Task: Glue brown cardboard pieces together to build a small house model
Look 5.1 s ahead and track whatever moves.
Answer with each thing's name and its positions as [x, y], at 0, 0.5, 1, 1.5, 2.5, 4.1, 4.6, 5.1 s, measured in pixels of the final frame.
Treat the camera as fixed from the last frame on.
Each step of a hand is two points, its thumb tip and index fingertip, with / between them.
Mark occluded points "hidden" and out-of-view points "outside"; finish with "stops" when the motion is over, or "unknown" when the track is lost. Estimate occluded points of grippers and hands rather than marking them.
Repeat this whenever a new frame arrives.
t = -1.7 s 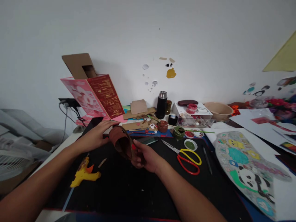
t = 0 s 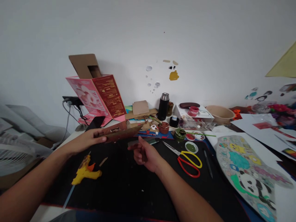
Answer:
brown cardboard model: [118, 131] [115, 129] [121, 135] [129, 135] stops
yellow hot glue gun: [84, 173] [84, 173] [84, 173] [84, 173] [84, 173] [84, 165] [118, 135] [140, 136]
small red paper circle with white back: hidden hidden hidden hidden hidden [72, 124] [113, 158] [139, 165]
left hand: [109, 139]/[114, 135] [108, 135]/[104, 130] [115, 141]/[111, 135] [122, 140]/[122, 132] [109, 138]/[108, 138] [71, 124]/[73, 124] [113, 157]/[115, 160] [138, 164]/[139, 166]
right hand: [139, 135]/[129, 150] [132, 140]/[127, 153] [126, 147]/[124, 158] [123, 153]/[123, 161] [121, 160]/[122, 164] [92, 174]/[96, 164] [124, 141]/[125, 142] [136, 142]/[136, 144]

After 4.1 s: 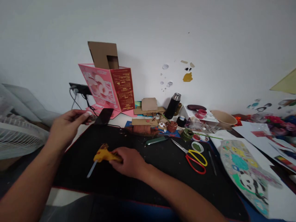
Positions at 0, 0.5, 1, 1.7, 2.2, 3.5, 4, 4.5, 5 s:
yellow hot glue gun: [104, 155] [140, 129] [159, 132] [163, 129] [154, 131] [157, 132] stops
small red paper circle with white back: [89, 113] [133, 150] [157, 159] [139, 123] [137, 124] [141, 126] stops
left hand: [90, 114]/[89, 114] [134, 150]/[132, 153] [157, 158]/[156, 160] [142, 124]/[137, 124] [141, 126]/[137, 123] stops
right hand: [109, 164]/[110, 155] [143, 136]/[141, 137] [153, 138]/[150, 140] [160, 130]/[153, 135] [149, 133]/[148, 143] [151, 135]/[154, 147] stops

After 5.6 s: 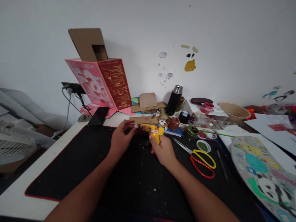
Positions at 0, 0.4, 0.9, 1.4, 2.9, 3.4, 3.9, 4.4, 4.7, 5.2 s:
yellow hot glue gun: [154, 132] [154, 132] [153, 133] [154, 132] [102, 158] stops
small red paper circle with white back: [136, 126] [136, 126] [135, 125] [135, 126] [109, 145] [132, 149] [134, 151] [136, 152] [139, 148] [141, 149]
left hand: [136, 127]/[135, 122] [136, 127]/[134, 121] [135, 127]/[134, 121] [136, 127]/[134, 121] [108, 147]/[110, 135] [133, 152]/[134, 141] [136, 153]/[137, 144] [137, 154]/[138, 145] [140, 150]/[137, 147] [143, 150]/[138, 152]
right hand: [150, 135]/[153, 148] [149, 136]/[153, 149] [148, 137]/[152, 149] [149, 137]/[152, 148] [119, 149]/[118, 149] [137, 150]/[134, 148] [139, 152]/[136, 150] [140, 153]/[136, 153] [143, 150]/[142, 150] [142, 151]/[143, 152]

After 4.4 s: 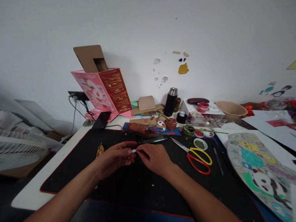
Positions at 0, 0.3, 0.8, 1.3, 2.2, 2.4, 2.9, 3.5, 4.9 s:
brown cardboard model: [139, 129] [139, 129] [139, 129] [139, 129] [144, 126] [139, 122] [141, 129] [144, 132] [143, 133]
small red paper circle with white back: [134, 150] [137, 147] [139, 148] [138, 149] [145, 141] [148, 137] [156, 131] stops
left hand: [134, 152]/[136, 144] [137, 148]/[135, 146] [140, 148]/[136, 150] [140, 146]/[133, 153] [142, 134]/[144, 122] [141, 132]/[137, 123] [147, 137]/[140, 125] [148, 140]/[140, 126] [142, 141]/[141, 129]
right hand: [138, 152]/[135, 152] [140, 149]/[140, 149] [140, 150]/[140, 151] [139, 150]/[140, 150] [146, 142]/[147, 143] [149, 137]/[150, 139] [158, 131]/[159, 134] [161, 130]/[161, 133] [160, 130]/[162, 133]

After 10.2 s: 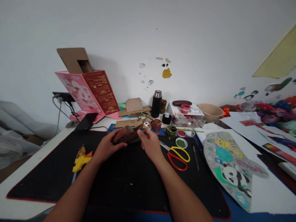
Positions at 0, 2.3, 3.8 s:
brown cardboard model: [127, 134] [116, 118] [131, 129]
left hand: [127, 142]/[124, 130] [111, 127]/[112, 115] [132, 136]/[126, 123]

